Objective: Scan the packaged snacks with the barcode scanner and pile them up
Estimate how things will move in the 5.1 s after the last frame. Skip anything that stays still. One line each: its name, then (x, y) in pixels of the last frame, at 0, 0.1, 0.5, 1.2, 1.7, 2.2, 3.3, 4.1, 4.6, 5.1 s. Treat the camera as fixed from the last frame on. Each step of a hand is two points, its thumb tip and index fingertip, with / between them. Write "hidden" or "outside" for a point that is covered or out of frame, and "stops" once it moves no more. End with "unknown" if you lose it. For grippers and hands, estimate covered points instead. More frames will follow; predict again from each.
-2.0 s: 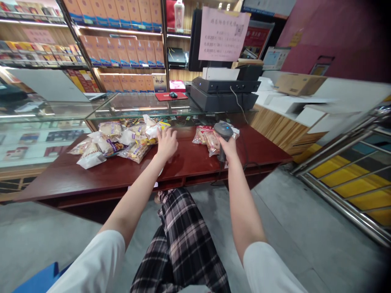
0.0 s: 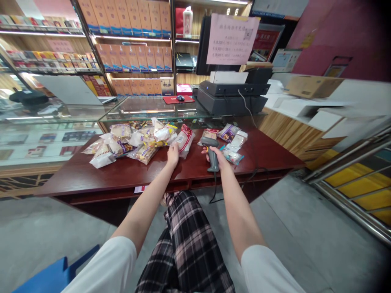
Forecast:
gray barcode scanner: (212, 152) (212, 152) (212, 152) (212, 151) (214, 150) (218, 149) stops
red-trimmed clear snack packet: hidden hidden (186, 142) (183, 142) (179, 143) (177, 147) (168, 151) stops
red-trimmed clear snack packet: (208, 135) (208, 135) (208, 135) (208, 135) (208, 135) (208, 135) (201, 139) (197, 139) (197, 137) (197, 127)
right hand: (210, 147)/(205, 149) (209, 147)/(205, 149) (209, 147)/(205, 150) (210, 146)/(207, 149) (212, 145)/(209, 148) (217, 142)/(214, 146) (221, 143)/(217, 144) (213, 143)/(210, 145) (213, 143)/(210, 146) (216, 143)/(214, 145)

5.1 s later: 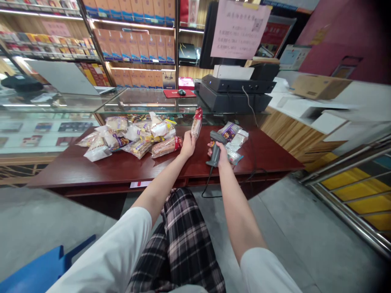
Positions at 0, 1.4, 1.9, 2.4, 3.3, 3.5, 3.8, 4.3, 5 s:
gray barcode scanner: (216, 146) (223, 146) (226, 141) (229, 137) (218, 145) (218, 145) (219, 146) (218, 148) (216, 150)
red-trimmed clear snack packet: (197, 124) (175, 134) (178, 133) stops
small teal-edged snack packet: (235, 158) (235, 158) (204, 149) (205, 150) (192, 137) (193, 136) (199, 146) (199, 146) (196, 142)
left hand: (193, 135)/(193, 132) (192, 147)/(194, 136) (198, 155)/(200, 149) (199, 155)/(198, 147) (184, 138)/(187, 143) (186, 139)/(188, 141) (195, 150)/(193, 141) (194, 152)/(194, 138) (191, 150)/(192, 135)

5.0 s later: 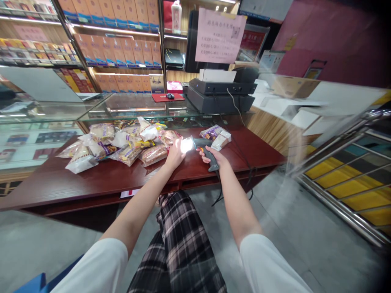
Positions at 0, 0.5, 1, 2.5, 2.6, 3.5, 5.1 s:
gray barcode scanner: (207, 151) (221, 138) (222, 141) (227, 142) stops
small teal-edged snack packet: (187, 145) (190, 147) (196, 147) (189, 147) stops
purple-labeled snack packet: (211, 132) (211, 132) (211, 132) (196, 128) (194, 124) (191, 135) (190, 134)
white and clear snack packet: (221, 140) (221, 140) (221, 140) (221, 140) (221, 140) (221, 140) (204, 130)
left hand: (183, 152)/(182, 138) (185, 150)/(185, 141) (195, 151)/(194, 146) (189, 140)/(187, 132) (191, 143)/(187, 131) (189, 146)/(186, 135) (197, 133)/(201, 135)
right hand: (204, 147)/(200, 150) (221, 135)/(215, 136) (220, 137)/(217, 137) (227, 137)/(222, 139) stops

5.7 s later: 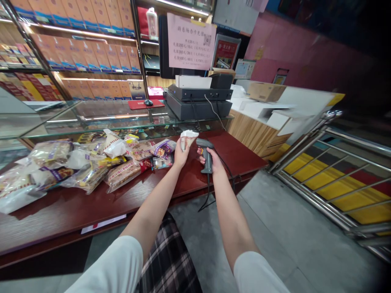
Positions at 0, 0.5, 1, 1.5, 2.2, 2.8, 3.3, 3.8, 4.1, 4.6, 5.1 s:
gray barcode scanner: (207, 152) (206, 153) (205, 153) (205, 154) (204, 154) (160, 148) (116, 152) (115, 157) (124, 158) (128, 161) (127, 162)
white and clear snack packet: (188, 138) (188, 145) (187, 144) (186, 144) (151, 141) (137, 145) (145, 147) (144, 150) (157, 147) (163, 148) (162, 145)
left hand: (187, 146)/(181, 139) (184, 154)/(184, 145) (187, 151)/(181, 143) (188, 148)/(180, 141) (155, 148)/(148, 138) (158, 148)/(155, 140) (120, 152)/(128, 153) (105, 149)/(131, 156) (117, 153)/(138, 160) (125, 159)/(141, 164) (121, 156)/(142, 164)
right hand: (206, 148)/(201, 148) (206, 148)/(201, 149) (203, 149)/(199, 150) (204, 149)/(199, 150) (206, 148)/(199, 150) (158, 143)/(163, 142) (151, 142)/(157, 132) (151, 149)/(159, 140) (165, 148)/(180, 138) (165, 151)/(176, 141) (180, 144)/(194, 135)

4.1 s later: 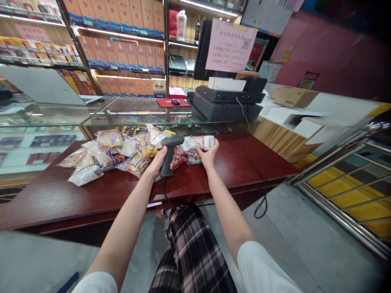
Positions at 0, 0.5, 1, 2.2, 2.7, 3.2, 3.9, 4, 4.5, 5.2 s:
purple-labeled snack packet: (192, 152) (192, 152) (192, 152) (200, 145) (212, 146) (208, 147) (207, 148) (207, 148) (220, 147) (223, 148)
white and clear snack packet: (198, 143) (207, 145) (211, 142) (237, 155) stops
left hand: (167, 145)/(179, 153) (175, 151)/(183, 157) (170, 148)/(183, 158) (167, 143)/(182, 155) (170, 147)/(183, 159) (172, 149)/(183, 160) (171, 148)/(183, 157) stops
right hand: (200, 145)/(215, 137) (201, 148)/(211, 139) (216, 143)/(230, 135) (197, 151)/(207, 150) (218, 149)/(221, 147) (215, 151)/(218, 148) (214, 153)/(217, 148) (214, 153)/(217, 148) (225, 151)/(234, 145) (211, 155)/(210, 152)

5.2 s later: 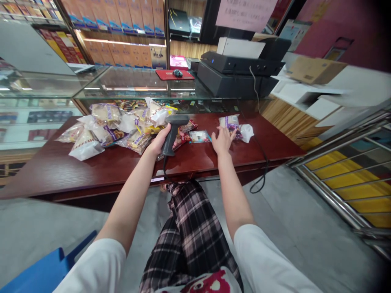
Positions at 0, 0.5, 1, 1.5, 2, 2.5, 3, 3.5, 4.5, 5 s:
gray barcode scanner: (172, 130) (173, 131) (173, 131) (173, 131) (173, 132) (173, 131) (176, 137) (176, 136) (163, 127) (157, 122)
small teal-edged snack packet: (199, 137) (199, 137) (200, 138) (209, 130) (204, 138) (212, 127) (209, 130) (213, 127) (215, 129) (219, 127)
left hand: (170, 122)/(183, 135) (170, 122)/(183, 135) (171, 121)/(183, 135) (171, 122)/(183, 135) (170, 123)/(183, 136) (170, 124)/(182, 135) (178, 130)/(184, 142) (175, 129)/(183, 139) unknown
right hand: (214, 135)/(214, 131) (202, 137)/(208, 138) (201, 139)/(206, 137) (208, 134)/(215, 123) (206, 137)/(207, 130) (210, 134)/(213, 130) (213, 133)/(215, 132) (217, 131)/(219, 130) (209, 138)/(208, 134) (203, 134)/(207, 125)

